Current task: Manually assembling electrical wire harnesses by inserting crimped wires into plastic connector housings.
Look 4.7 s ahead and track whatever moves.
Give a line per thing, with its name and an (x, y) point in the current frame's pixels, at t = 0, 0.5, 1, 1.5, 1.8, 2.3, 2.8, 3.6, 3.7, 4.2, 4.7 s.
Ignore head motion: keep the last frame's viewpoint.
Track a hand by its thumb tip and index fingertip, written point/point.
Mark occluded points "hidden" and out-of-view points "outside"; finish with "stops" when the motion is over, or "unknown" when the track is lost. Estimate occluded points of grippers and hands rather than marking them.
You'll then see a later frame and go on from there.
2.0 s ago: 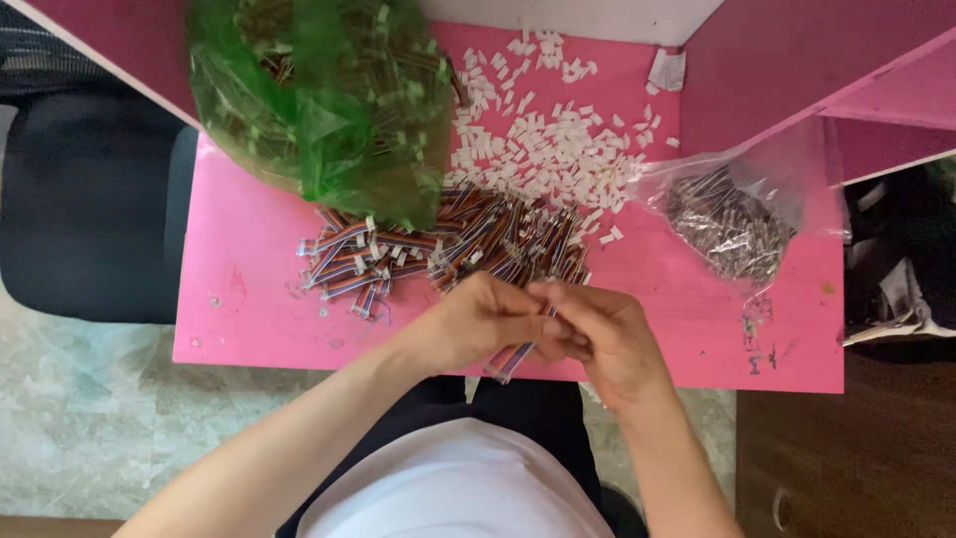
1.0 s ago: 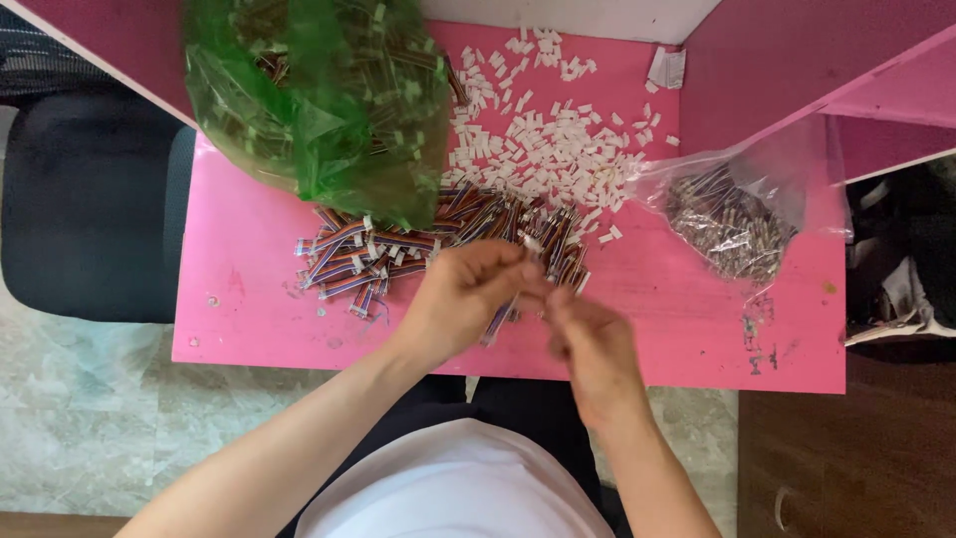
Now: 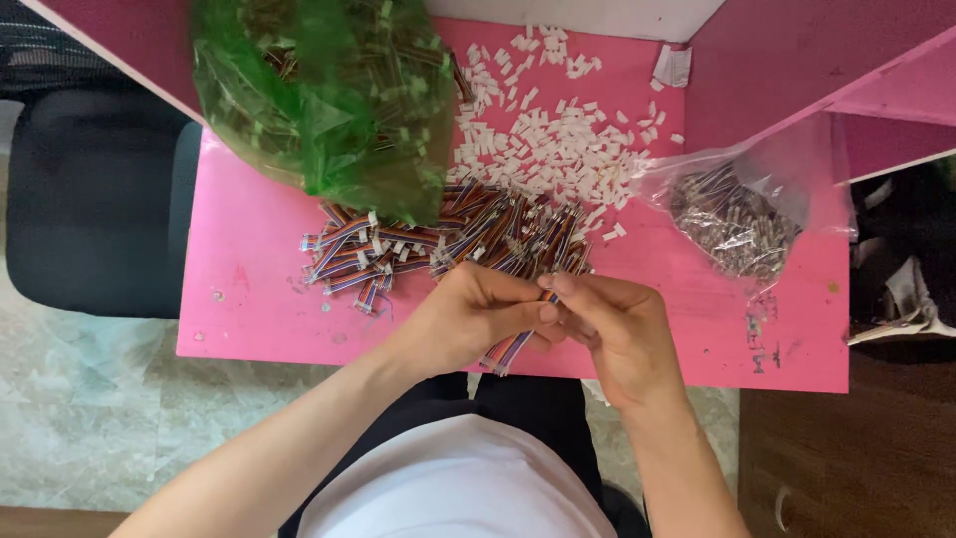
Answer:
multicolored ribbon cable: (521, 335) (500, 322) (496, 346) (475, 353) (471, 353) (476, 350) (499, 329) (512, 325) (509, 324) (516, 314) hidden
white plastic connector housing: hidden (561, 297) (551, 319) (540, 340) (538, 341) (536, 338) (527, 327) (529, 320) (525, 319) (531, 311) hidden
left hand: (546, 309)/(558, 322) (521, 308)/(534, 310) (521, 335)/(532, 344) (513, 351)/(515, 363) (512, 351)/(510, 363) (511, 353)/(508, 359) (508, 325)/(502, 343) (508, 328)/(500, 332) (509, 322)/(501, 324) (512, 323)/(516, 307) (422, 270)/(426, 262)
right hand: (568, 284)/(549, 281) (566, 311)/(550, 281) (568, 325)/(542, 325) (562, 341)/(542, 328) (562, 338)/(541, 328) (553, 340)/(542, 328) (540, 332)/(534, 317) (533, 329)/(526, 314) (534, 332)/(528, 314) (540, 323)/(534, 306) (548, 329)/(547, 324)

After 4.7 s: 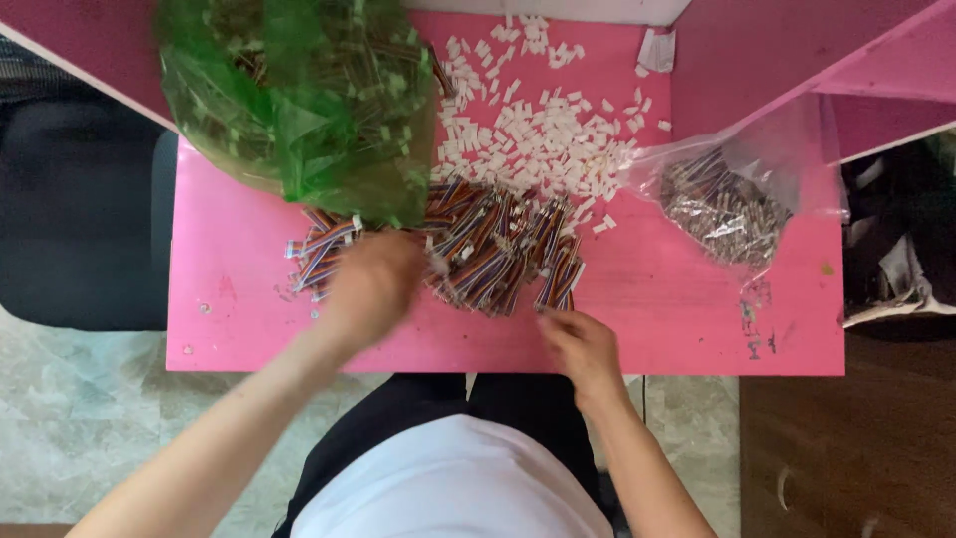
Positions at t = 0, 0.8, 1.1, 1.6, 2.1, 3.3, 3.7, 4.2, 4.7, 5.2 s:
multicolored ribbon cable: hidden (589, 312) (564, 302) (528, 339) (504, 331) (476, 361) (508, 363) (474, 362) (518, 348) (522, 337)
white plastic connector housing: hidden hidden hidden hidden (567, 329) (547, 346) (540, 344) (547, 350) (545, 341) (540, 333)
left hand: (412, 270)/(416, 262) (532, 338)/(528, 337) (554, 303)/(562, 311) (544, 305)/(562, 308) (531, 310)/(545, 319) (515, 362)/(518, 373) (527, 373)/(530, 384) (516, 358)/(524, 370) (525, 355)/(516, 365) (518, 342)/(516, 356)
right hand: (543, 324)/(543, 319) (604, 320)/(599, 335) (590, 323)/(551, 336) (590, 331)/(562, 311) (578, 301)/(550, 271) (567, 351)/(545, 332) (557, 349)/(535, 332) (568, 347)/(545, 335) (562, 344)/(548, 330) (550, 340)/(541, 324)

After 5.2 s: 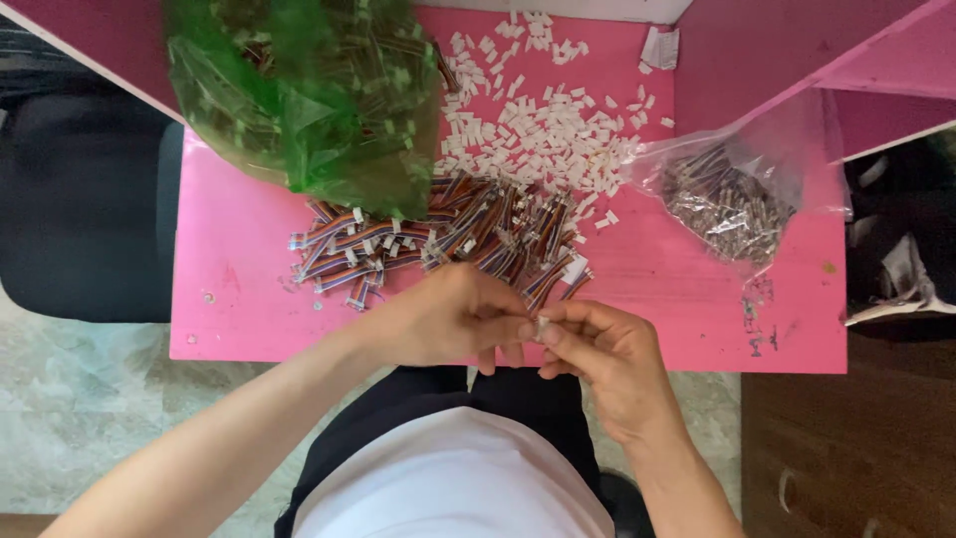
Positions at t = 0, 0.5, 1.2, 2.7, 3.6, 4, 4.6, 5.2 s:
multicolored ribbon cable: (524, 327) (517, 322) (510, 312) hidden hidden hidden hidden hidden
multicolored ribbon cable: hidden hidden hidden hidden (517, 233) (510, 247) (507, 319) (487, 269)
white plastic connector housing: (542, 324) (544, 321) (524, 312) hidden hidden hidden hidden hidden
handful of white connector housings: hidden hidden hidden (566, 143) (546, 308) (552, 318) (581, 279) (560, 290)
left hand: (521, 332)/(518, 345) (526, 329)/(534, 328) (507, 321)/(513, 316) (441, 343)/(451, 331) (515, 274)/(529, 248) (519, 266)/(529, 248) (536, 290)/(552, 303) (505, 259)/(516, 274)
right hand: (552, 331)/(543, 316) (559, 323)/(550, 310) (525, 321)/(519, 306) (562, 110)/(544, 118) (530, 265)/(516, 278) (525, 280)/(515, 288) (539, 260)/(521, 266) (562, 240)/(534, 238)

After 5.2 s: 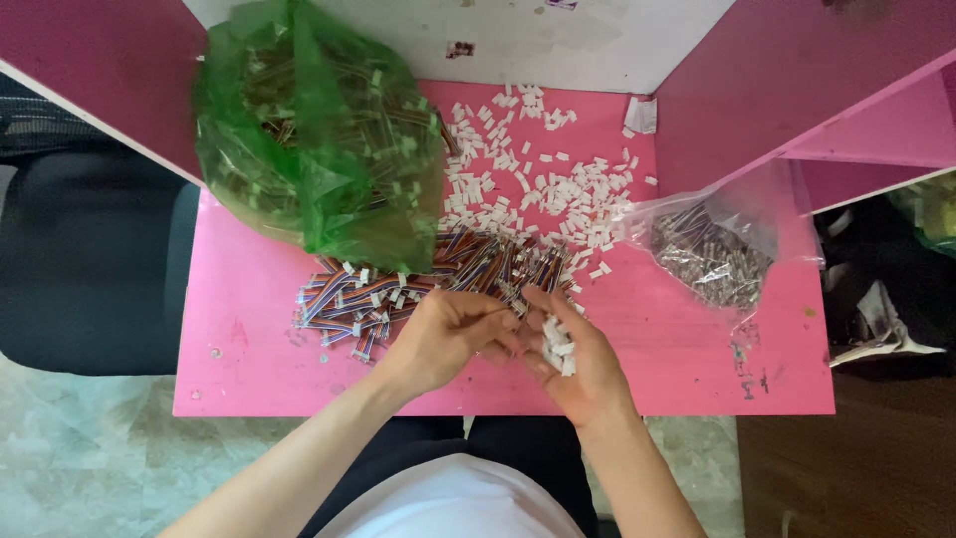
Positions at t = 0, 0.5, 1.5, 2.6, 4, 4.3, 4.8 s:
handful of white connector housings: (557, 345) (546, 339) (546, 349) (564, 363) (544, 349) (538, 351) (561, 363)
left hand: (507, 320)/(517, 333) (505, 332)/(516, 341) (503, 327)/(514, 339) (502, 333)/(496, 347) (493, 340)/(490, 338) (477, 338)/(476, 343) (472, 328)/(456, 313)
right hand: (557, 299)/(531, 297) (543, 310)/(510, 293) (532, 318)/(510, 298) (532, 334)/(522, 320) (510, 339)/(507, 329) (507, 343)/(501, 330) (545, 326)/(529, 331)

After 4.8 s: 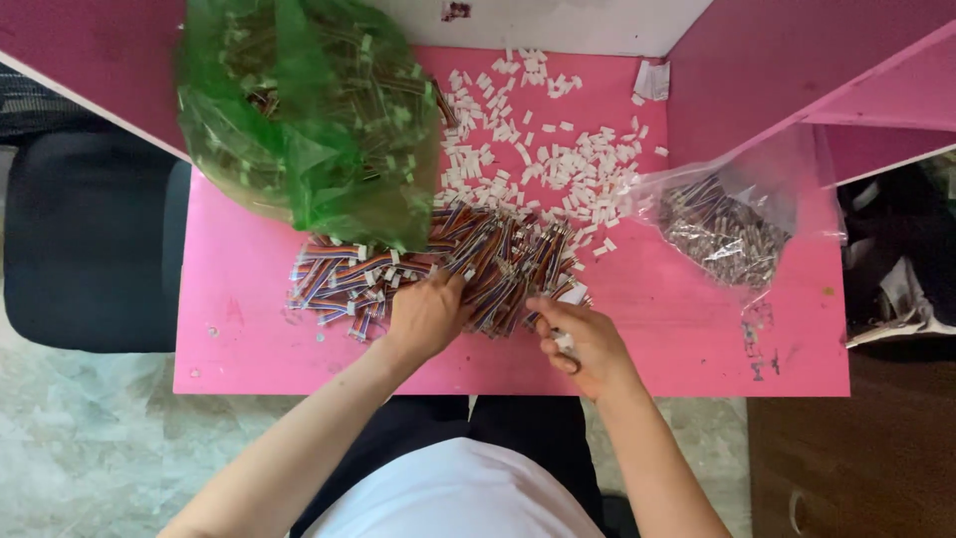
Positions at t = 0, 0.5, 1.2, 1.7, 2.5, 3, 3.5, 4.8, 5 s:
multicolored ribbon cable: hidden (519, 282) (500, 332) (505, 339) (515, 339) (485, 342) (486, 343) (501, 330) (499, 337)
handful of white connector housings: (565, 342) (531, 354) (573, 339) (581, 353) (578, 369) (582, 363) (593, 360) (556, 343) (556, 349)
white plastic connector housing: hidden hidden hidden hidden hidden (538, 332) (545, 333) (517, 330) (516, 332)
left hand: (473, 306)/(457, 291) (501, 296)/(515, 299) (532, 308)/(540, 333) (526, 329)/(537, 340) (530, 338)/(538, 344) (515, 341)/(514, 356) (512, 339)/(518, 351) (497, 338)/(489, 351) (498, 344)/(491, 361)
right hand: (548, 304)/(532, 309) (510, 322)/(504, 329) (557, 289)/(538, 303) (560, 309)/(545, 313) (557, 338)/(539, 328) (556, 323)/(549, 338) (560, 338)/(535, 324) (516, 339)/(515, 330) (520, 339)/(514, 328)

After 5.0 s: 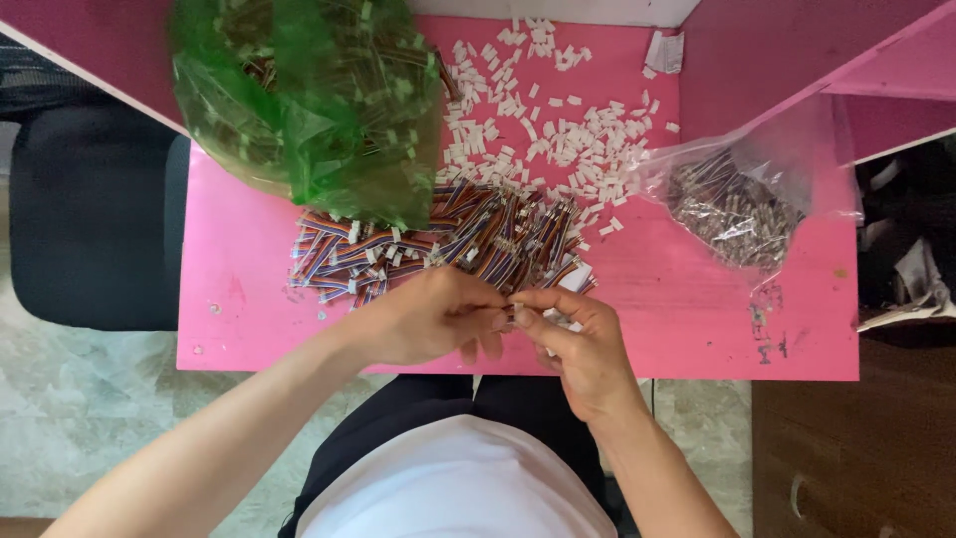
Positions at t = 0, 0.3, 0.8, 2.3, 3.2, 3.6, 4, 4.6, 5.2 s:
multicolored ribbon cable: (500, 315) (466, 325) (482, 323) hidden hidden hidden hidden hidden hidden
multicolored ribbon cable: hidden hidden hidden (501, 273) (491, 311) (498, 330) (501, 336) (478, 333) (507, 303)
handful of white connector housings: (559, 329) (553, 335) (556, 338) (533, 342) (568, 324) (571, 327) (565, 349) (586, 347) (578, 316)
white plastic connector housing: hidden hidden hidden hidden hidden (539, 296) (538, 303) (535, 316) (527, 303)
left hand: (499, 322)/(492, 340) (482, 305)/(486, 309) (489, 314)/(485, 310) (507, 281)/(516, 280) (522, 288)/(530, 301) (515, 323)/(527, 332) (518, 330)/(529, 344) (514, 328)/(513, 344) (515, 305)/(502, 325)
right hand: (522, 318)/(516, 307) (515, 327)/(509, 313) (522, 325)/(514, 312) (508, 305)/(505, 318) (544, 274)/(533, 285) (555, 300)/(542, 284) (541, 322)/(522, 314) (556, 318)/(535, 306) (531, 312)/(526, 300)

